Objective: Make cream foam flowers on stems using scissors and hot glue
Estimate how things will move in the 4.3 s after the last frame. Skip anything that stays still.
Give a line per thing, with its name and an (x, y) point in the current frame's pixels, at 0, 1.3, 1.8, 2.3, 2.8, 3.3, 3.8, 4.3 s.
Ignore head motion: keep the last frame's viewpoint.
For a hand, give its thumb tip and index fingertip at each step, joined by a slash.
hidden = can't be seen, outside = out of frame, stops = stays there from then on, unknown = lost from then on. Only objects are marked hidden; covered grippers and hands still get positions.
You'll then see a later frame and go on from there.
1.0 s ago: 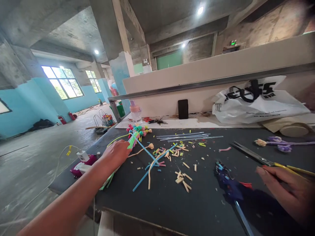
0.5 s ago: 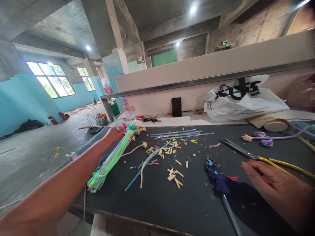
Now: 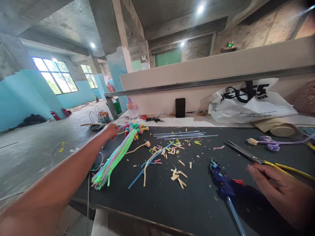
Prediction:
cream foam flower stem: (147, 163) (166, 165) (187, 157) (195, 150) (188, 185) (176, 185) (170, 181) (170, 177)
blue hot glue gun: (224, 184) (224, 184) (224, 184) (224, 184) (224, 184) (227, 185) (266, 145) (249, 157)
left hand: (123, 127)/(121, 126) (184, 156)/(176, 157) (183, 159)/(182, 158) (170, 146)/(173, 146) (199, 182)/(198, 185) (197, 169)/(191, 175) (189, 162)/(185, 168) (183, 157)/(181, 162)
right hand: (248, 170)/(249, 172) (223, 165)/(217, 160) (200, 158)/(197, 159) (215, 154)/(214, 156) (205, 171)/(205, 165) (253, 202)/(239, 184) (272, 159)/(260, 149) (233, 160)/(225, 160)

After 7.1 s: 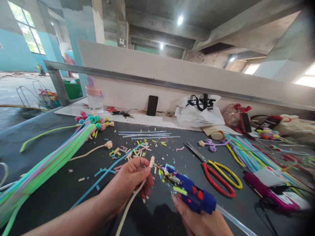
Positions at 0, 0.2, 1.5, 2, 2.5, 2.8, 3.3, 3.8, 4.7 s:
cream foam flower stem: (134, 195) (134, 196) (122, 193) (121, 188) (122, 193) (128, 200) (133, 208) (132, 210) (131, 210)
blue hot glue gun: (192, 193) (191, 194) (185, 179) (186, 177) (187, 175) stops
short cream foam piece: hidden hidden hidden hidden hidden (172, 179) (164, 182) (163, 181) (161, 183)
left hand: (153, 167)/(150, 171) (152, 167)/(150, 171) (144, 160)/(142, 163) (143, 157)/(140, 161) (145, 161)/(143, 167) (153, 170)/(150, 174) (159, 181)/(157, 187) (160, 184)/(157, 188) (160, 186)/(157, 188)
right hand: (173, 194)/(181, 214) (172, 194)/(183, 217) (189, 187)/(189, 181) (173, 170)/(167, 170) (150, 170)/(148, 171) (170, 169)/(173, 173) (166, 176)/(170, 181) (165, 176)/(167, 180) (163, 176)/(164, 178)

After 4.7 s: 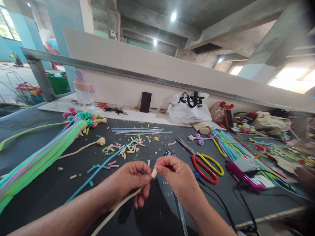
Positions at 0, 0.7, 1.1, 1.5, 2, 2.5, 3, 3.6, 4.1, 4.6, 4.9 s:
cream foam flower stem: (127, 199) (124, 204) (121, 206) (121, 206) (122, 204) (122, 204) (122, 203) (131, 193) (156, 194) (142, 197) (149, 201)
left hand: (153, 176)/(151, 178) (156, 174)/(153, 177) (154, 176)/(152, 179) (152, 176)/(151, 180) (153, 175)/(151, 181) (155, 173)/(152, 178) (155, 174)/(152, 181) (149, 168)/(145, 172) (139, 153)/(138, 155) (157, 175)/(162, 188) (156, 179)/(154, 185)
right hand: (156, 167)/(158, 169) (156, 167)/(156, 169) (155, 168)/(155, 171) (154, 168)/(154, 171) (154, 169)/(154, 172) (155, 165)/(156, 162) (155, 169)/(157, 168) (163, 163)/(169, 162) (188, 162)/(193, 159) (172, 172)/(176, 168) (166, 174)/(171, 170)

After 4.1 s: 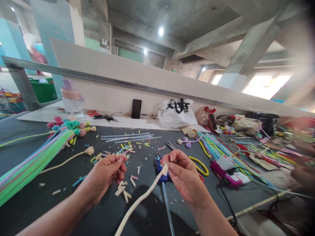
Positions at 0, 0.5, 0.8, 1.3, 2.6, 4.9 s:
cream foam flower stem: (140, 199) (127, 203) (134, 206) (131, 208) (124, 204) (123, 199)
blue hot glue gun: (161, 172) (161, 172) (161, 172) (161, 172) (162, 171) (166, 181)
left hand: (127, 160)/(126, 162) (143, 180)/(148, 192) (142, 184)/(140, 190) (142, 192)/(137, 194) (136, 183)/(129, 186) (133, 170)/(129, 176)
right hand: (169, 164)/(174, 161) (155, 176)/(160, 172) (151, 178)/(155, 174) (154, 166)/(153, 162) (174, 180)/(165, 167) (158, 183)/(164, 187)

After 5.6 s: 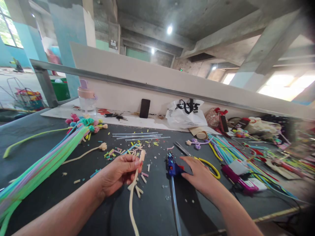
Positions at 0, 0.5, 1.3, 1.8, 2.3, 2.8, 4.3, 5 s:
cream foam flower stem: (131, 193) (133, 191) (131, 202) (130, 205) (129, 205) (127, 206) (126, 205) (132, 202)
short cream foam piece: hidden hidden (163, 171) (158, 178) (156, 181) (154, 183) (154, 183) hidden
left hand: (143, 162)/(138, 169) (144, 167)/(140, 172) (150, 182)/(146, 185) (152, 186)/(148, 189) (152, 187)/(147, 190) (151, 188)/(146, 190) (151, 188)/(146, 189) (152, 179)/(148, 180)
right hand: (184, 172)/(179, 159) (151, 168)/(149, 169) (167, 173)/(167, 176) (169, 176)/(160, 177) (166, 179)/(158, 182) (166, 179)/(158, 186) (168, 179)/(157, 182) (156, 171)/(153, 178)

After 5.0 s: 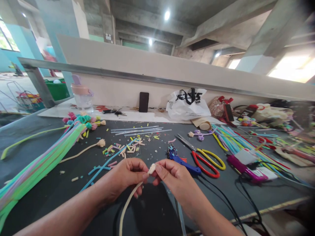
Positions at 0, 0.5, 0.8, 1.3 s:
cream foam flower stem: (129, 199) (127, 199) (122, 200) (119, 203)
right hand: (155, 165)/(152, 172) (163, 164)/(160, 163) (160, 168)/(159, 171) (159, 169)/(158, 175)

